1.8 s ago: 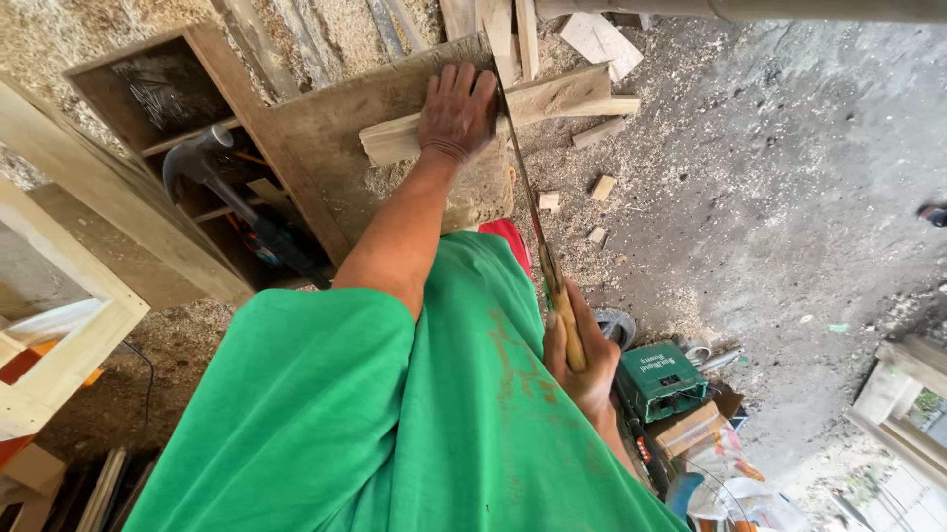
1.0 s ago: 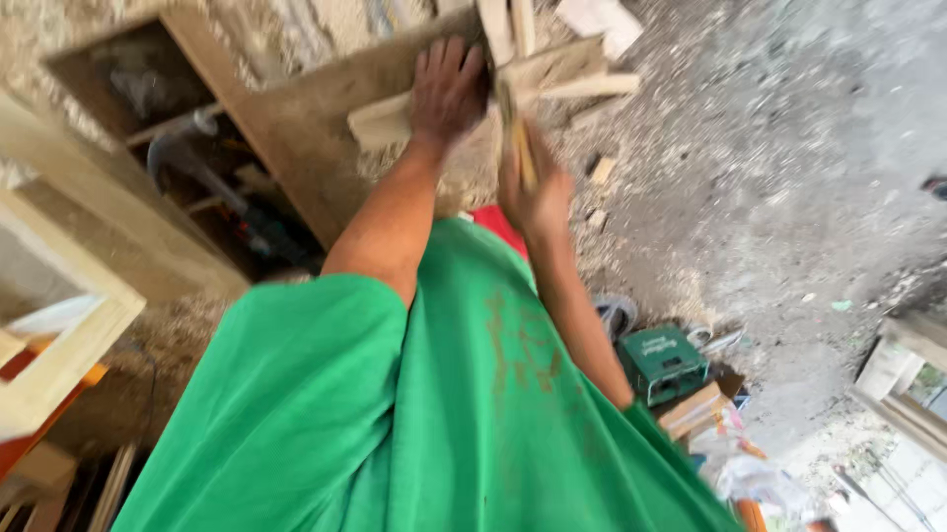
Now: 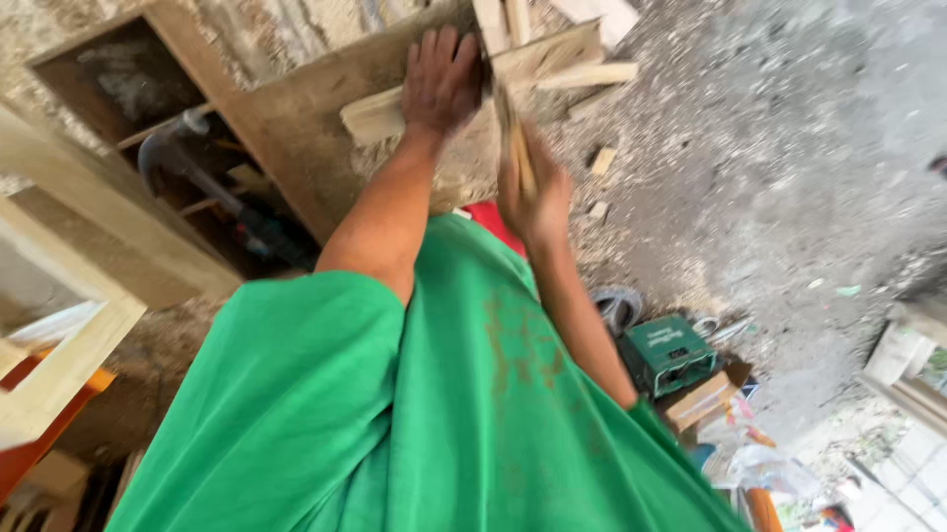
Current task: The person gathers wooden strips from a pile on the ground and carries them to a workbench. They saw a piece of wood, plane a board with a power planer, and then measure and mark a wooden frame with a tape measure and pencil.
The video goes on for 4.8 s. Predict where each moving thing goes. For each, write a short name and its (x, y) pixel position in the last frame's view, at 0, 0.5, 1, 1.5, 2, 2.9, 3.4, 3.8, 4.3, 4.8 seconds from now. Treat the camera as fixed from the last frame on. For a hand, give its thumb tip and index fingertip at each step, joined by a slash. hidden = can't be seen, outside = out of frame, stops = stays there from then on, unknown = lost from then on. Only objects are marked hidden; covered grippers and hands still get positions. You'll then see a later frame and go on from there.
hand saw: (503, 106) (503, 115) (501, 120) (504, 131) (505, 119) (384, 90) (384, 90) (384, 90) hidden hidden
short wooden block: (391, 112) (389, 112) (390, 115) (389, 116) (388, 112) (281, 230) (132, 434) (26, 489) outside outside
left hand: (476, 70)/(467, 55) (479, 69)/(470, 55) (475, 66)/(469, 56) (476, 63)/(467, 50) (474, 57)/(467, 31) (331, 210)/(282, 208) (145, 413)/(120, 403) (34, 489)/(49, 444) outside outside
right hand: (512, 162)/(525, 129) (514, 177)/(526, 149) (514, 186)/(528, 149) (516, 194)/(531, 163) (509, 144)/(520, 116) (376, 263)/(358, 249) (190, 387)/(200, 368) (93, 439)/(85, 423) outside outside

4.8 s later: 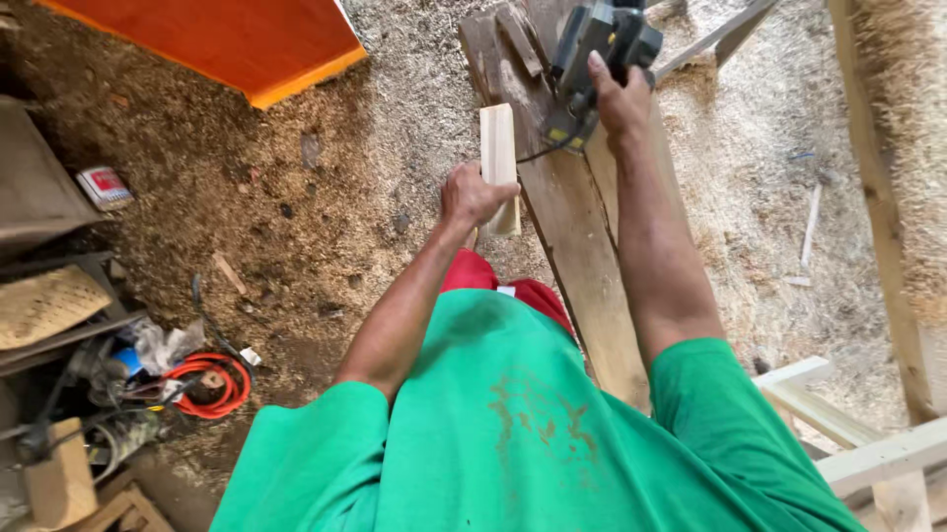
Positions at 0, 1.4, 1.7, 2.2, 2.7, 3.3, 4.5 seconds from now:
short wooden block: (500, 163) (550, 120) (550, 120) (550, 120) (550, 120) (549, 148) (515, 56)
electric power planer: (599, 66) (574, 227) (565, 183) (557, 119) (594, 156) (639, 241) (553, 161)
left hand: (515, 190)/(489, 175) (497, 123)/(492, 128) (485, 102)/(486, 115) (482, 91)/(485, 102) (523, 92)/(504, 114) (555, 157)/(530, 149) (460, 57)/(449, 101)
right hand: (595, 51)/(605, 65) (569, 236)/(577, 240) (561, 186)/(569, 194) (558, 108)/(569, 117) (628, 137)/(609, 157) (638, 233)/(639, 251) (552, 175)/(562, 182)

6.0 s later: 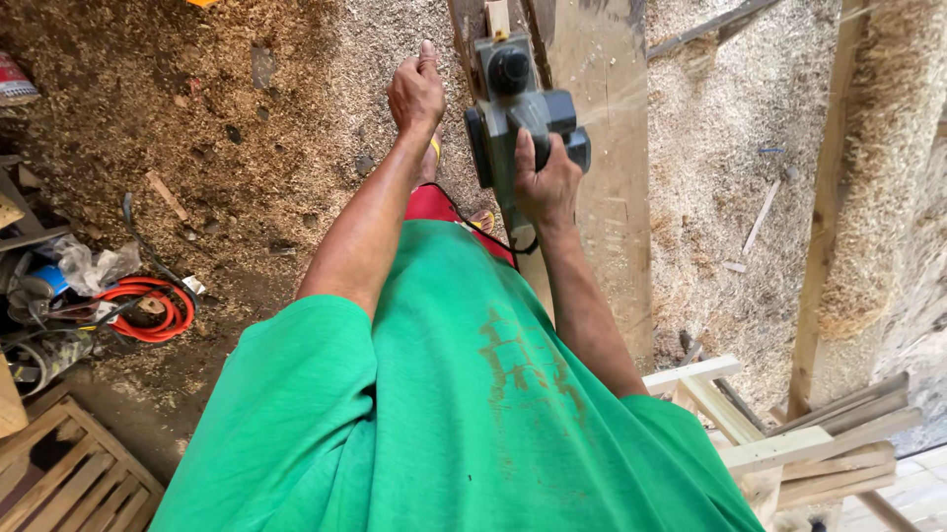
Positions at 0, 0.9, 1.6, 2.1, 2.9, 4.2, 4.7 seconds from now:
short wooden block: (497, 19) (505, 68) (535, 154) (540, 153) hidden (558, 174) (540, 119)
electric power planer: (522, 126) (561, 135) (583, 261) (544, 245) (537, 82) (565, 256) (543, 215)
left hand: (429, 24)/(433, 68) (503, 36)/(481, 68) (539, 146)/(495, 119) (540, 93)/(493, 78) (455, 15)/(450, 51) (518, 126)/(515, 120) (495, 63)/(479, 86)
right hand: (521, 133)/(532, 146) (584, 130)/(572, 155) (586, 264)/(584, 273) (532, 263)/(545, 261) (534, 71)/(538, 87) (560, 278)/(566, 272) (533, 238)/(547, 240)

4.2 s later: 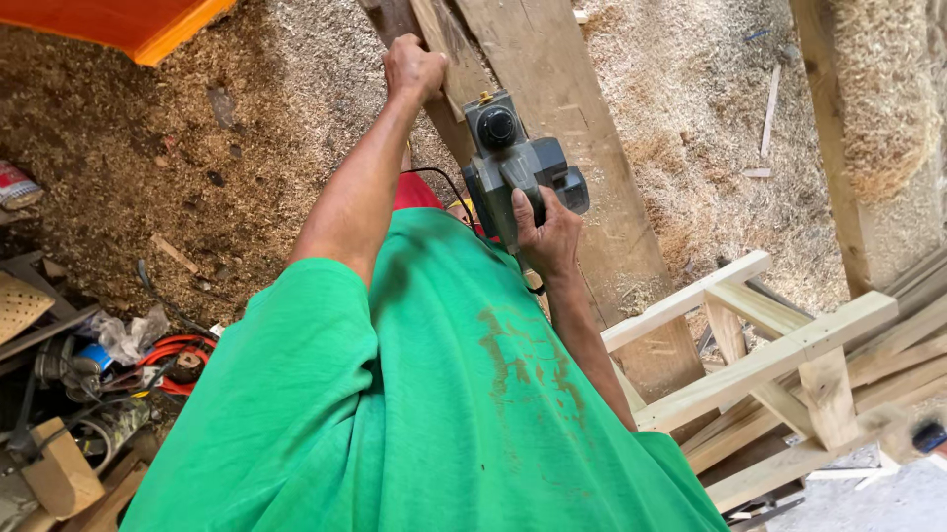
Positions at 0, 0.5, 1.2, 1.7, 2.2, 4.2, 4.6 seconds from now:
short wooden block: (451, 56) outside outside outside outside (416, 21) (401, 3)
electric power planer: (518, 170) (485, 135) outside (489, 152) (466, 79) (520, 139) (471, 117)
left hand: (438, 55)/(434, 51) outside/(382, 22) outside/(353, 5) outside/(383, 25) outside/(363, 23) outside outside
right hand: (517, 193)/(527, 189) (479, 161)/(499, 162) outside (491, 171)/(507, 170) (461, 87)/(480, 99) (523, 152)/(530, 158) (471, 143)/(489, 143)

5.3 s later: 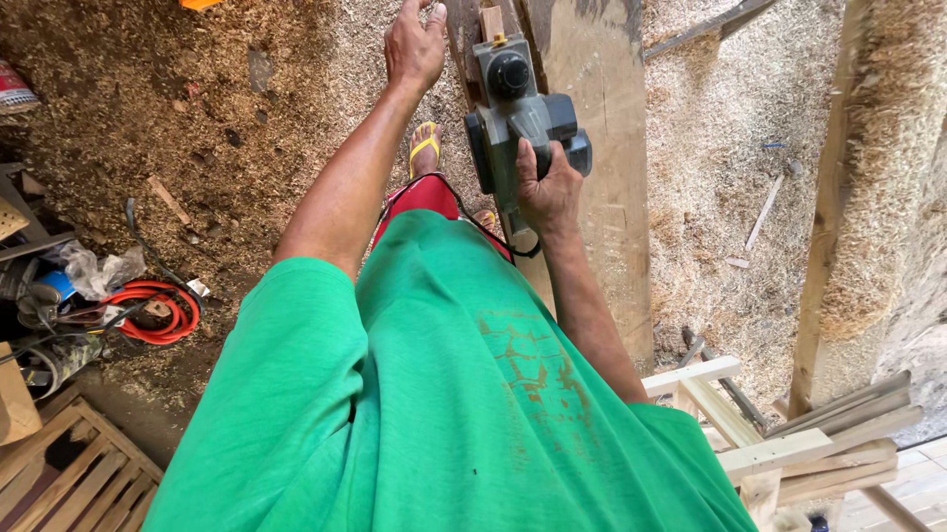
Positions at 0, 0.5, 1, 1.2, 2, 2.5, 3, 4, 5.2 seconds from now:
short wooden block: (493, 25) (497, 48) (501, 70) (503, 79) (517, 63) (537, 106) (534, 153) (458, 214) (541, 488)
electric power planer: (522, 126) (515, 66) (538, 68) (587, 142) (559, 138) (548, 192) stops
left hand: outside outside outside/(445, 35) (516, 55)/(489, 83) (501, 54)/(512, 42) (518, 88)/(546, 73) (516, 131)/(557, 122) (437, 200)/(470, 192) (521, 512)/(556, 517)
right hand: (523, 144)/(533, 150) (515, 58)/(528, 74) (572, 45)/(556, 74) (594, 135)/(596, 149) (567, 123)/(592, 113) (554, 173)/(574, 145) (542, 221)/(568, 196) (446, 296)/(477, 278) (522, 475)/(539, 475)

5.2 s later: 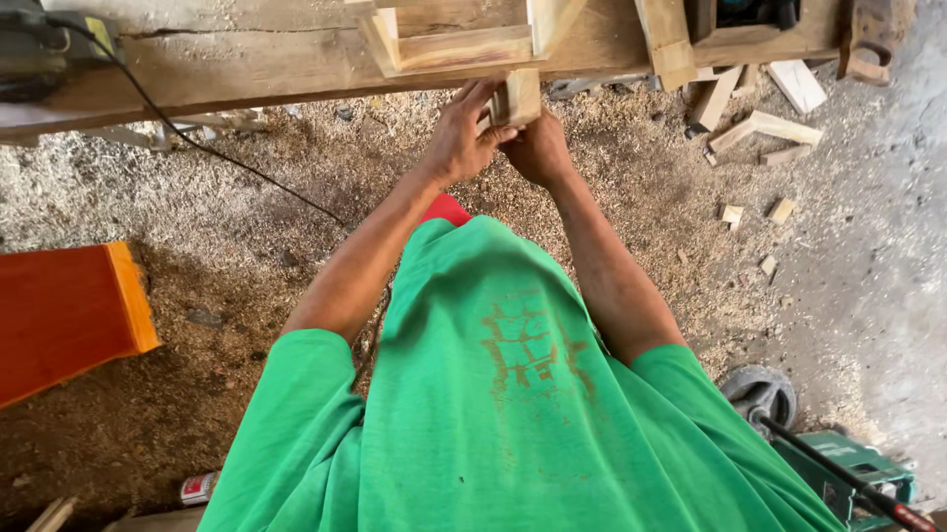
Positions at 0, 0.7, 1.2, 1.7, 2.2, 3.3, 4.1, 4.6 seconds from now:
short wooden block: (516, 100) (537, 43) (516, 45) (526, 44) (523, 46) hidden hidden hidden
claw hammer: (786, 12) (786, 12) (786, 12) (786, 12) (786, 12) (786, 12) outside outside
tape measure: hidden outside outside outside outside outside outside (736, 13)
left hand: (516, 132)/(511, 72) (487, 3)/outside (487, 61)/outside (496, 51)/outside (497, 47)/outside (662, 93)/(666, 76) (708, 45)/outside (710, 54)/outside
right hand: (497, 128)/(502, 102) (491, 67)/(504, 53) (484, 64)/(489, 50) (496, 63)/(504, 45) (489, 67)/(496, 52) (675, 71)/(672, 73) (756, 4)/(771, 4) (772, 43)/(797, 38)

